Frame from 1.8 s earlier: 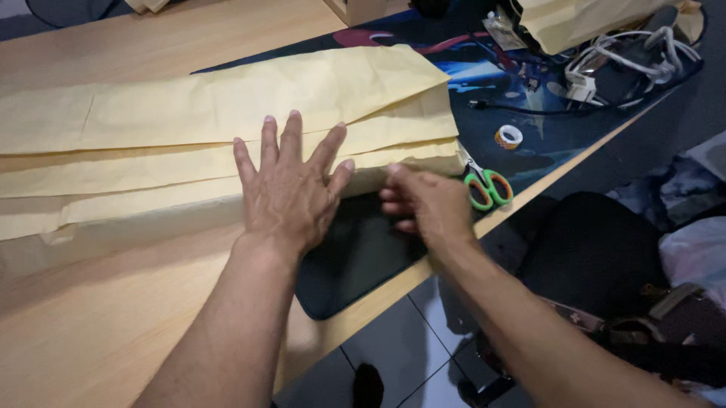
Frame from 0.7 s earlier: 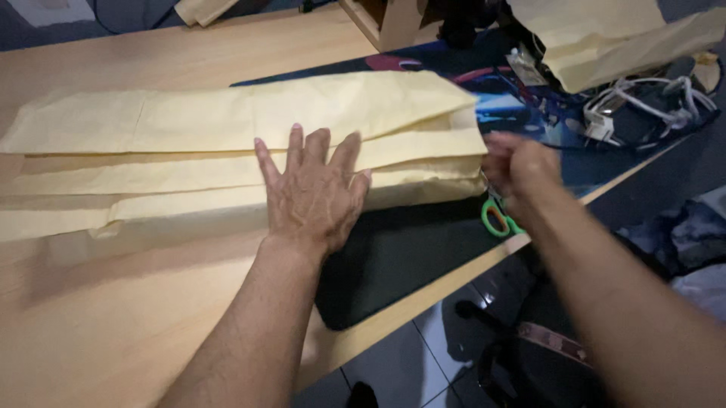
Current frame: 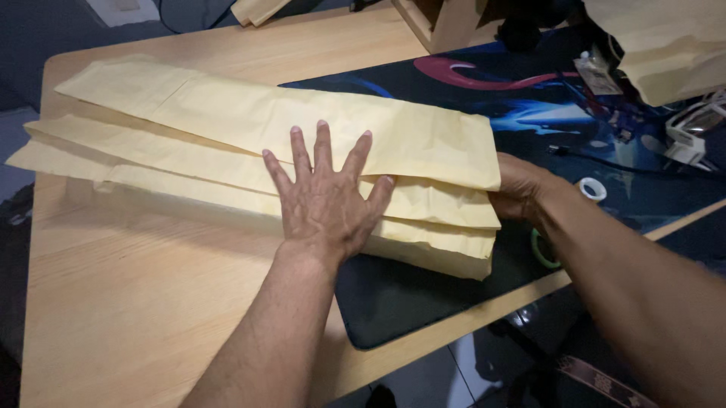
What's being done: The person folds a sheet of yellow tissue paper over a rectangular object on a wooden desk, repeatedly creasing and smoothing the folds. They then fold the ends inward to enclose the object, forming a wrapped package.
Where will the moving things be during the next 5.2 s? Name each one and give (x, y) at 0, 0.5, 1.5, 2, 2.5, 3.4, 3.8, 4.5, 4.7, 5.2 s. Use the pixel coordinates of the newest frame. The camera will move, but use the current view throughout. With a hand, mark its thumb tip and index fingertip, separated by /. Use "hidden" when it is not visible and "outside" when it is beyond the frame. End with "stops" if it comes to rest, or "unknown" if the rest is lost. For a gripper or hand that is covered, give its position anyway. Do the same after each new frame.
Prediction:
box wrapped in pleated yellow paper: (278, 172) (287, 169) (272, 150) (267, 172) (267, 170) (282, 158) (284, 159) (282, 159) (277, 155) (275, 156)
left hand: (389, 181)/(368, 131) (393, 183)/(372, 130) (273, 122)/(242, 80) (283, 137)/(280, 124) (290, 151)/(278, 97) (301, 124)/(303, 74) (291, 118)/(303, 92) (295, 124)/(308, 96) (292, 121)/(313, 91) (296, 85)/(301, 102)
right hand: (444, 166)/(426, 165) (455, 161)/(438, 164) (323, 159)/(330, 121) (318, 46)/(331, 78) (288, 46)/(314, 94) (308, 125)/(313, 91) (440, 97)/(464, 98) (492, 121)/(490, 102) (489, 122)/(488, 102) (480, 127)/(476, 111)

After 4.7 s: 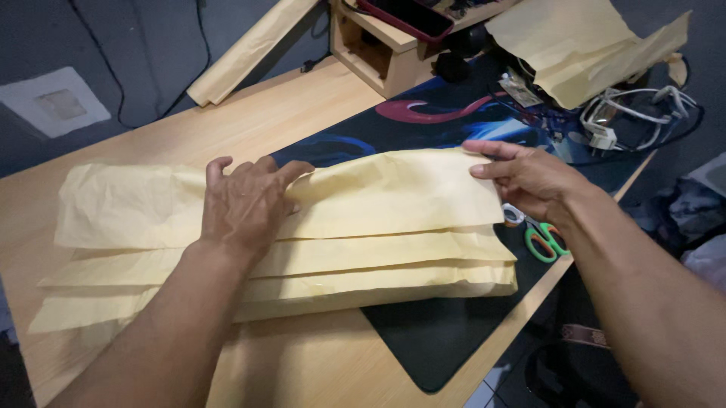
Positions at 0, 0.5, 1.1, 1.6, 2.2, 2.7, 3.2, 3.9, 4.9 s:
box wrapped in pleated yellow paper: (284, 240) (282, 242) (274, 240) (274, 235) (278, 243) (277, 244) (294, 249) (295, 250) (273, 259)
left hand: (297, 205)/(311, 172) (298, 172)/(303, 186) (307, 188)/(310, 187) (308, 193)/(319, 191) (305, 194)/(313, 192) (302, 199)/(301, 180) (95, 163)/(63, 183) (128, 175)/(96, 153) (280, 208)/(289, 212)
right hand: (478, 172)/(469, 153) (471, 177)/(461, 162) (374, 191)/(366, 154) (441, 157)/(446, 150) (491, 156)/(495, 144) (337, 214)/(328, 180) (339, 215)/(324, 188) (335, 212)/(328, 192) (378, 205)/(378, 208)

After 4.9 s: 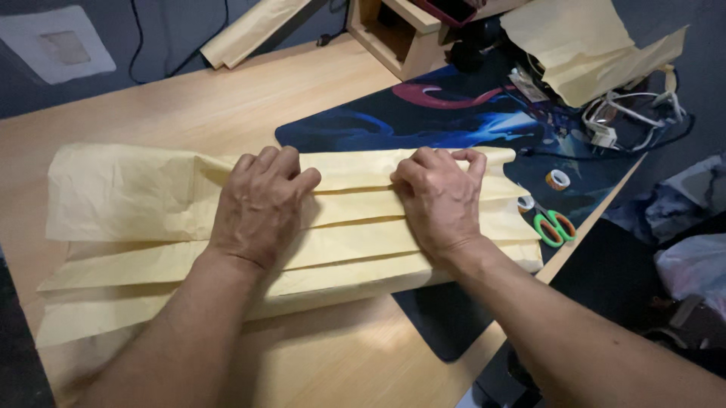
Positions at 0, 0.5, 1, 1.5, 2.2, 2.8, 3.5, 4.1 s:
box wrapped in pleated yellow paper: (289, 232) (288, 228) (285, 228) (302, 232) (305, 233) (316, 226) (322, 230) (321, 236)
left hand: (298, 179)/(306, 185) (305, 193)/(332, 174) (372, 198)/(369, 158) (367, 213)/(383, 175) (359, 214)/(384, 170) (351, 192)/(344, 170) (126, 185)/(127, 137) (124, 199)/(135, 198)
right hand: (398, 180)/(397, 183) (462, 154)/(471, 144) (483, 152)/(499, 135) (509, 155)/(503, 146) (452, 177)/(455, 178) (372, 157)/(364, 120) (318, 192)/(328, 165) (308, 203)/(306, 165)

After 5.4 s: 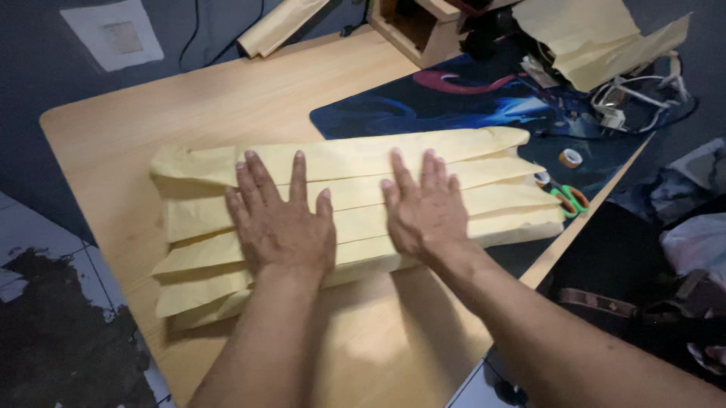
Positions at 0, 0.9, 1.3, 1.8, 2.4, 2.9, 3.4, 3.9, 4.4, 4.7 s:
box wrapped in pleated yellow paper: (357, 210) (337, 212) (348, 212) (366, 208) (355, 215) (350, 211) (371, 210) (356, 208) (352, 215) (360, 209)
left hand: (325, 192)/(294, 150) (442, 189)/(430, 165) (446, 182)/(437, 171) (443, 183)/(434, 172) (432, 199)/(460, 166) (474, 186)/(462, 161) (479, 189)/(459, 162) (445, 190)/(436, 171) (345, 189)/(297, 160) (338, 188)/(303, 154)
right hand: (385, 182)/(398, 147) (509, 137)/(511, 145) (488, 134)/(483, 139) (505, 131)/(496, 109) (486, 157)/(476, 164) (510, 145)/(498, 164) (529, 174)/(511, 183) (457, 147)/(440, 131) (423, 177)/(416, 154) (347, 177)/(342, 159)

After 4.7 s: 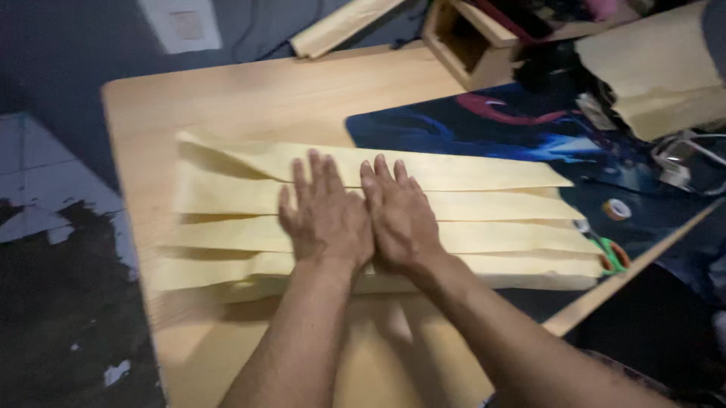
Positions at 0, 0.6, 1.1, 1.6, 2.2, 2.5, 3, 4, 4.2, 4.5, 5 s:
box wrapped in pleated yellow paper: (374, 219) (373, 220) (377, 217) (373, 219) (371, 217) (377, 220) (376, 219) (349, 221) (353, 232) (377, 243) (378, 250)
left hand: (356, 194)/(326, 155) (218, 163)/(215, 126) (208, 158)/(211, 154) (230, 157)/(220, 143) (350, 164)/(319, 132) (306, 157)/(259, 136) (220, 157)/(207, 151) (347, 199)/(329, 172) (330, 207)/(320, 191) (360, 185)/(351, 165) (402, 211)/(377, 156)
right hand: (366, 185)/(365, 165) (330, 190)/(326, 167) (316, 196)/(317, 174) (311, 198)/(310, 171) (316, 225)/(324, 162) (307, 208)/(306, 172) (306, 195)/(289, 166) (360, 213)/(363, 187) (444, 197)/(473, 169) (455, 218)/(463, 197) (445, 211)/(465, 183)

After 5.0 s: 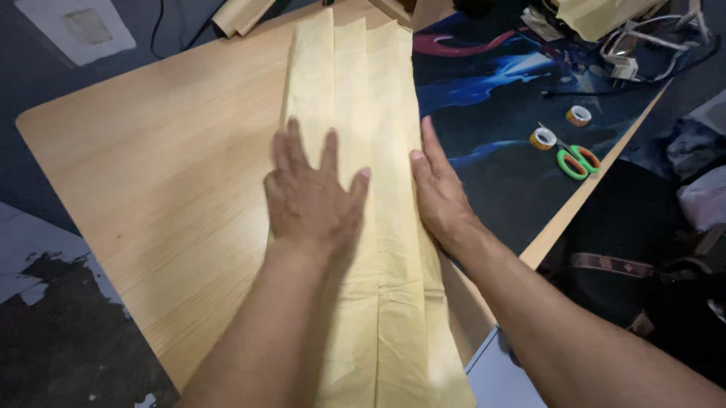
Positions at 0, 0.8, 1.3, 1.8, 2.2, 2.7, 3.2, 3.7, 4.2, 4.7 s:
box wrapped in pleated yellow paper: (357, 210) (355, 208) (352, 205) (351, 203) (350, 202) (352, 199) (354, 194) (358, 189) (356, 189) (366, 204)
left hand: (371, 163)/(332, 111) (369, 157)/(346, 121) (366, 152)/(338, 114) (390, 165)/(365, 121) (405, 185)/(380, 133) (416, 186)/(384, 127) (414, 181)/(391, 128) (419, 181)/(394, 131) (413, 177)/(391, 133) (389, 163)/(392, 129)
right hand: (416, 155)/(431, 121) (406, 155)/(406, 127) (388, 149)/(409, 146) (389, 145)/(403, 151) (392, 137)/(399, 148) (391, 130)/(404, 139) (388, 113)/(396, 112) (386, 97)/(398, 97) (386, 71)/(397, 80) (398, 169)/(414, 168)

